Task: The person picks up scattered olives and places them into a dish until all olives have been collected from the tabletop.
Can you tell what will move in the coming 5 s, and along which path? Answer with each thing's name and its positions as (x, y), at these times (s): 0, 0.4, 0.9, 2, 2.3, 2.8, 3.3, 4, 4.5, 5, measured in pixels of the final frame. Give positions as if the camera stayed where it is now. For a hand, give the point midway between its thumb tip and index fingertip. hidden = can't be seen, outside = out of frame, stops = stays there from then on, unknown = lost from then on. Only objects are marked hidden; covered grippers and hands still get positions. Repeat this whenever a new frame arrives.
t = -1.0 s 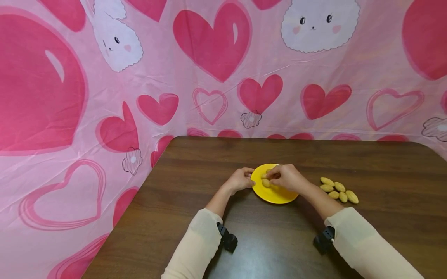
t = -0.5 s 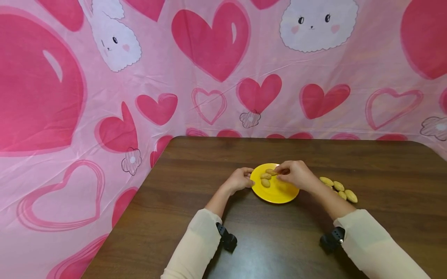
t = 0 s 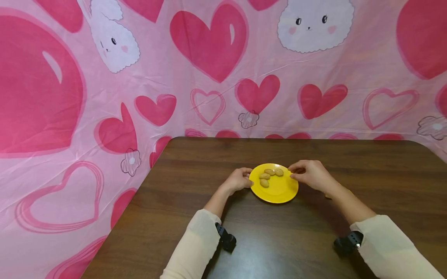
yellow-green olive: (349, 195) (349, 195) (349, 195) (349, 195) (350, 195) (349, 195) (350, 194) (349, 188) (342, 184) (331, 183)
right hand: (292, 175) (303, 177) (320, 181) (353, 195) (353, 197) (352, 197) (354, 197) (353, 192) (346, 188) (336, 186)

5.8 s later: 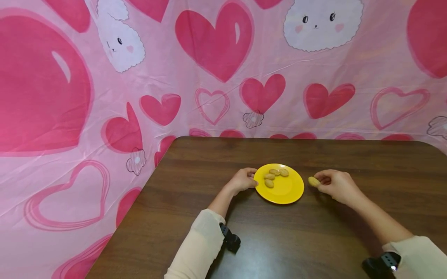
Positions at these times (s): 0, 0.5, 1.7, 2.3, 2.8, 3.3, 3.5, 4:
yellow-green olive: (314, 182) (299, 184) (281, 180) stops
right hand: (319, 184) (302, 185) (283, 182) (283, 179) (286, 178) (295, 177) (298, 178) (310, 179)

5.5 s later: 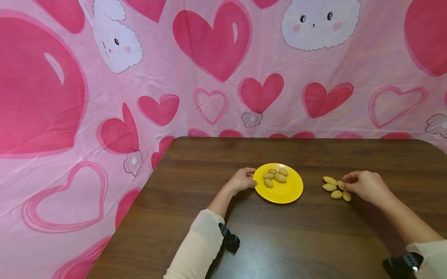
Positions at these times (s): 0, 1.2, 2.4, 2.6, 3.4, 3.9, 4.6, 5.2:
yellow-green olive: (342, 185) (343, 184) (332, 177) (329, 177) (316, 175) (307, 176) (296, 177) (291, 179)
right hand: (345, 185) (347, 187) (335, 179) (332, 178) (320, 177) (311, 177) (297, 178) (293, 180)

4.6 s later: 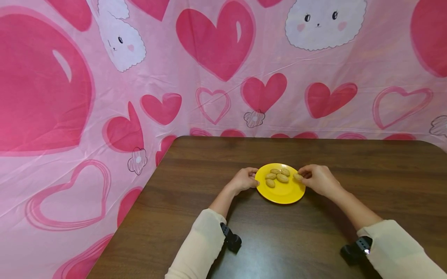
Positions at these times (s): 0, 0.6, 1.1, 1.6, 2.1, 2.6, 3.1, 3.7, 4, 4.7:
right hand: (300, 178) (296, 180) (295, 180) (295, 180) (302, 178) (312, 177) (326, 176) (336, 180) (338, 181) (338, 183)

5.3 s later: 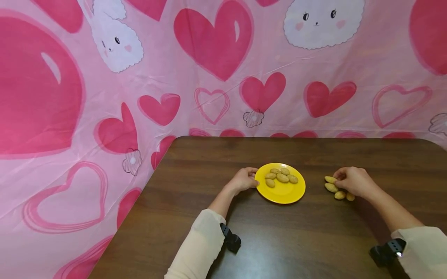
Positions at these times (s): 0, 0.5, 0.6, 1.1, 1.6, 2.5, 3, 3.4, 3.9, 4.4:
yellow-green olive: (331, 180) (332, 178) (332, 178) (332, 177) (330, 175) (327, 173) (322, 173) (315, 173) (304, 175) (296, 177)
right hand: (338, 184) (338, 181) (338, 180) (338, 180) (335, 178) (332, 176) (327, 176) (321, 176) (309, 177) (301, 178)

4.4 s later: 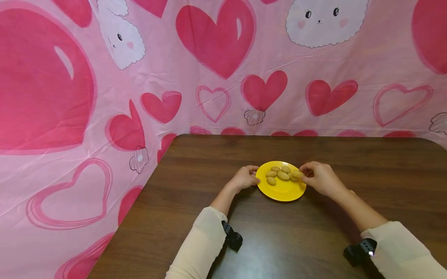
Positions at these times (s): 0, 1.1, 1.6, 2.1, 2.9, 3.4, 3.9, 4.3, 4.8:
yellow-green olive: (298, 174) (286, 182) stops
right hand: (303, 176) (290, 183) (289, 184) (289, 185) (294, 182) (302, 177) (312, 174) (321, 174) (330, 179)

